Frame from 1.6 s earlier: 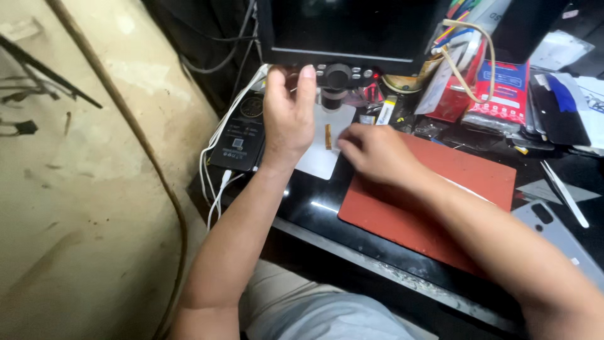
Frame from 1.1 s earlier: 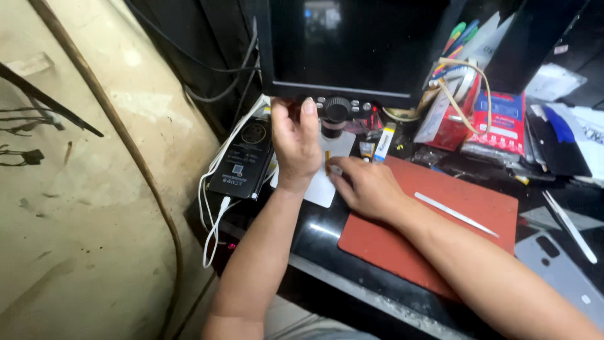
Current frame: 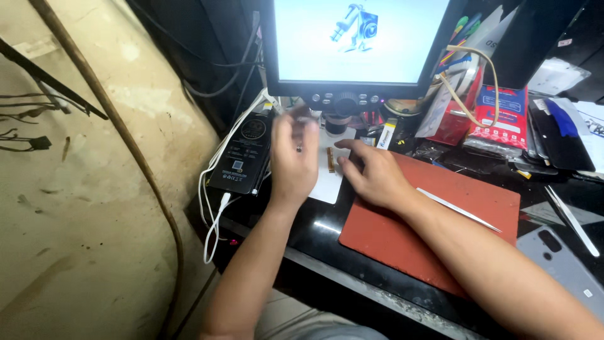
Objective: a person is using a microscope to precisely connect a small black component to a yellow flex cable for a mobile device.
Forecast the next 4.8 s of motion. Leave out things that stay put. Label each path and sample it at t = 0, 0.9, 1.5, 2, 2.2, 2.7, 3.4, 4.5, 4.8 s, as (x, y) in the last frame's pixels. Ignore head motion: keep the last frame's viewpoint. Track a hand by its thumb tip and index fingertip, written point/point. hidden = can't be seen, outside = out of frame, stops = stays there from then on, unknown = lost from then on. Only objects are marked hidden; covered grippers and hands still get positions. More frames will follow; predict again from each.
left hand: (314, 125)/(307, 112) (343, 198)/(344, 168) (347, 196)/(341, 174) (343, 198)/(338, 172) (345, 197)/(338, 175) (342, 197)/(336, 174) (342, 196)/(337, 173) (340, 193)/(332, 171) (339, 192)/(334, 169)
right hand: (341, 161)/(338, 145) (356, 169)/(343, 157) (355, 168)/(342, 155) (354, 169)/(335, 154) (358, 170)/(334, 154) (356, 171)/(334, 154) (353, 167)/(335, 153) (356, 169)/(343, 147) (359, 163)/(354, 139)

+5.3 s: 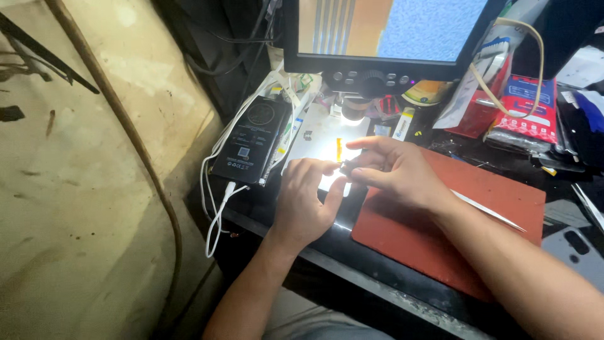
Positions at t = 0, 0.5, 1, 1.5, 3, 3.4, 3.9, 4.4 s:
small black component: (345, 167) (343, 176) (349, 186) (379, 191) (350, 189) (353, 194) (375, 183) (372, 186)
left hand: (344, 178)/(339, 169) (336, 179)/(337, 182) (339, 188)/(340, 190) (336, 200)/(338, 211) (341, 196)/(339, 199) (340, 204)/(340, 209) (341, 210)/(343, 217) (347, 210)/(350, 209)
right hand: (352, 174)/(346, 144) (352, 183)/(345, 156) (360, 195)/(345, 167) (381, 196)/(368, 161) (357, 191)/(349, 192) (356, 196)/(348, 200) (369, 190)/(379, 208) (367, 194)/(375, 210)

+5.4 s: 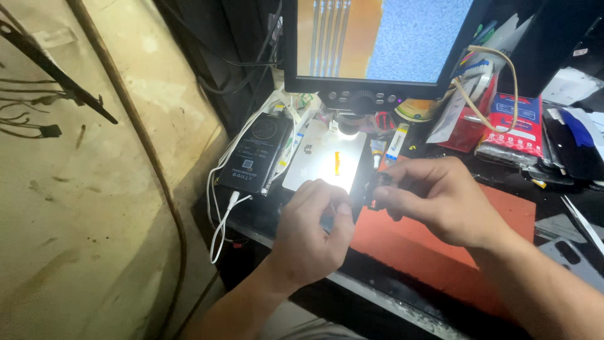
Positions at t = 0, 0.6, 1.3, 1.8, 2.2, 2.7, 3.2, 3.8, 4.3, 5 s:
small black component: (379, 187) (363, 197) (381, 195) (372, 191) (362, 207) (384, 180) (379, 189) (364, 219) (355, 223) (381, 175)
left hand: (342, 207)/(343, 216) (348, 206)/(348, 211) (336, 202)/(342, 207) (350, 204)/(355, 204) (350, 212)/(346, 211) (344, 211)/(347, 213) (364, 204)/(361, 210) (343, 215)/(355, 223) (340, 221)/(339, 223) (320, 216)/(330, 212)
right hand: (378, 195)/(374, 196) (364, 205)/(357, 203) (385, 199)/(384, 205) (371, 194)/(379, 203) (365, 213)/(361, 211) (384, 187)/(388, 195) (378, 195)/(381, 199) (385, 226)/(368, 221) (381, 198)/(364, 228) (379, 181)/(372, 187)

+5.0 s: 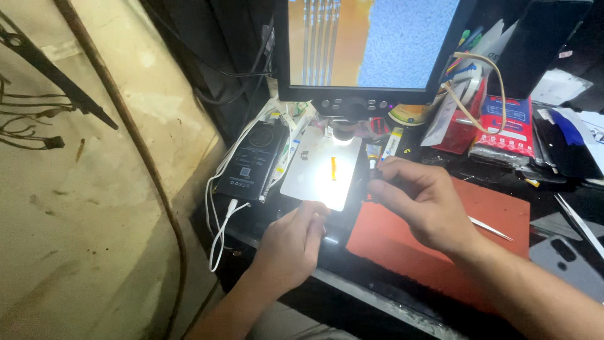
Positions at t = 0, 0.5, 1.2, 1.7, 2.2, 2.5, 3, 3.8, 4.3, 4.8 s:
small black component: (374, 179) (366, 165) (350, 158) (341, 154) hidden hidden hidden (368, 152) (361, 152) (353, 152)
digital microscope with screen: (366, 42) (366, 42) (366, 42) (366, 42) (366, 42) (366, 42) (366, 42) (363, 45) (355, 48) (358, 46)
left hand: (316, 222)/(326, 217) (378, 304)/(379, 327) (395, 282)/(401, 279) (335, 193)/(333, 172) (334, 194)/(335, 173) (334, 198)/(337, 175) (336, 199)/(340, 179) (361, 146)/(324, 123) (353, 136)/(328, 139) (347, 205)/(347, 181)
right hand: (372, 186)/(365, 192) (374, 158)/(367, 166) (357, 160)/(348, 148) (345, 157)/(346, 160) (344, 164)/(339, 164) (346, 167)/(341, 167) (350, 162)/(348, 161) (358, 155)/(353, 148) (354, 157)/(352, 152) (353, 156)/(349, 148)

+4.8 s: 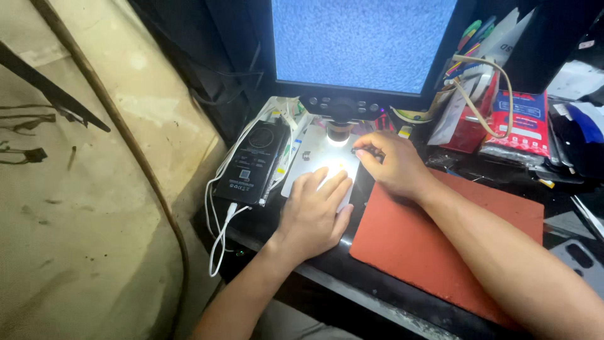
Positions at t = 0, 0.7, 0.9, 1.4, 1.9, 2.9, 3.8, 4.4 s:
yellow flex cable: (340, 169) (334, 167) (335, 170) (334, 168) (334, 169) (333, 171) (332, 178) (327, 170)
small black component: (360, 150) (354, 155) (354, 155) (352, 156) (346, 157) (348, 160) (351, 158) (360, 150)
left hand: (354, 206)/(354, 180) (340, 201)/(344, 182) (337, 200)/(341, 179) (334, 180)/(329, 172) (328, 184)/(330, 179) (328, 179)/(329, 175) (330, 188)/(326, 184) (316, 181)/(312, 192)
right hand: (359, 155)/(355, 146) (353, 157)/(348, 153) (354, 158)/(349, 154) (353, 160)/(346, 154) (350, 159)/(344, 153) (349, 162)/(345, 158) (351, 165)/(335, 172) (366, 160)/(343, 159)

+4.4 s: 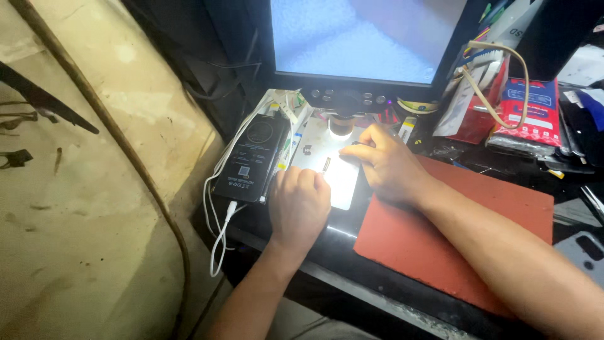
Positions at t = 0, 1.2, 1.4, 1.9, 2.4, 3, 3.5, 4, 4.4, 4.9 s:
yellow flex cable: (327, 165) (318, 155) (337, 161) (332, 170) (333, 168) (336, 163) (338, 155) stops
small black component: (361, 144) hidden hidden (352, 151) (352, 151) (357, 149) (358, 147) (355, 149) (352, 150) (348, 152)
left hand: (315, 178)/(311, 189) (323, 166)/(319, 181) (326, 165)/(325, 182) (320, 182)/(317, 183) (318, 199)/(334, 176) (319, 201)/(335, 180) (324, 196)/(338, 178) stops
right hand: (367, 154)/(343, 154) (365, 158)/(343, 152) (365, 157)/(342, 151) (358, 158)/(338, 165) (355, 156)/(339, 166) (364, 156)/(342, 162) (366, 155)/(343, 159) (367, 154)/(344, 150) (358, 146)/(352, 140) (352, 154)/(344, 147)

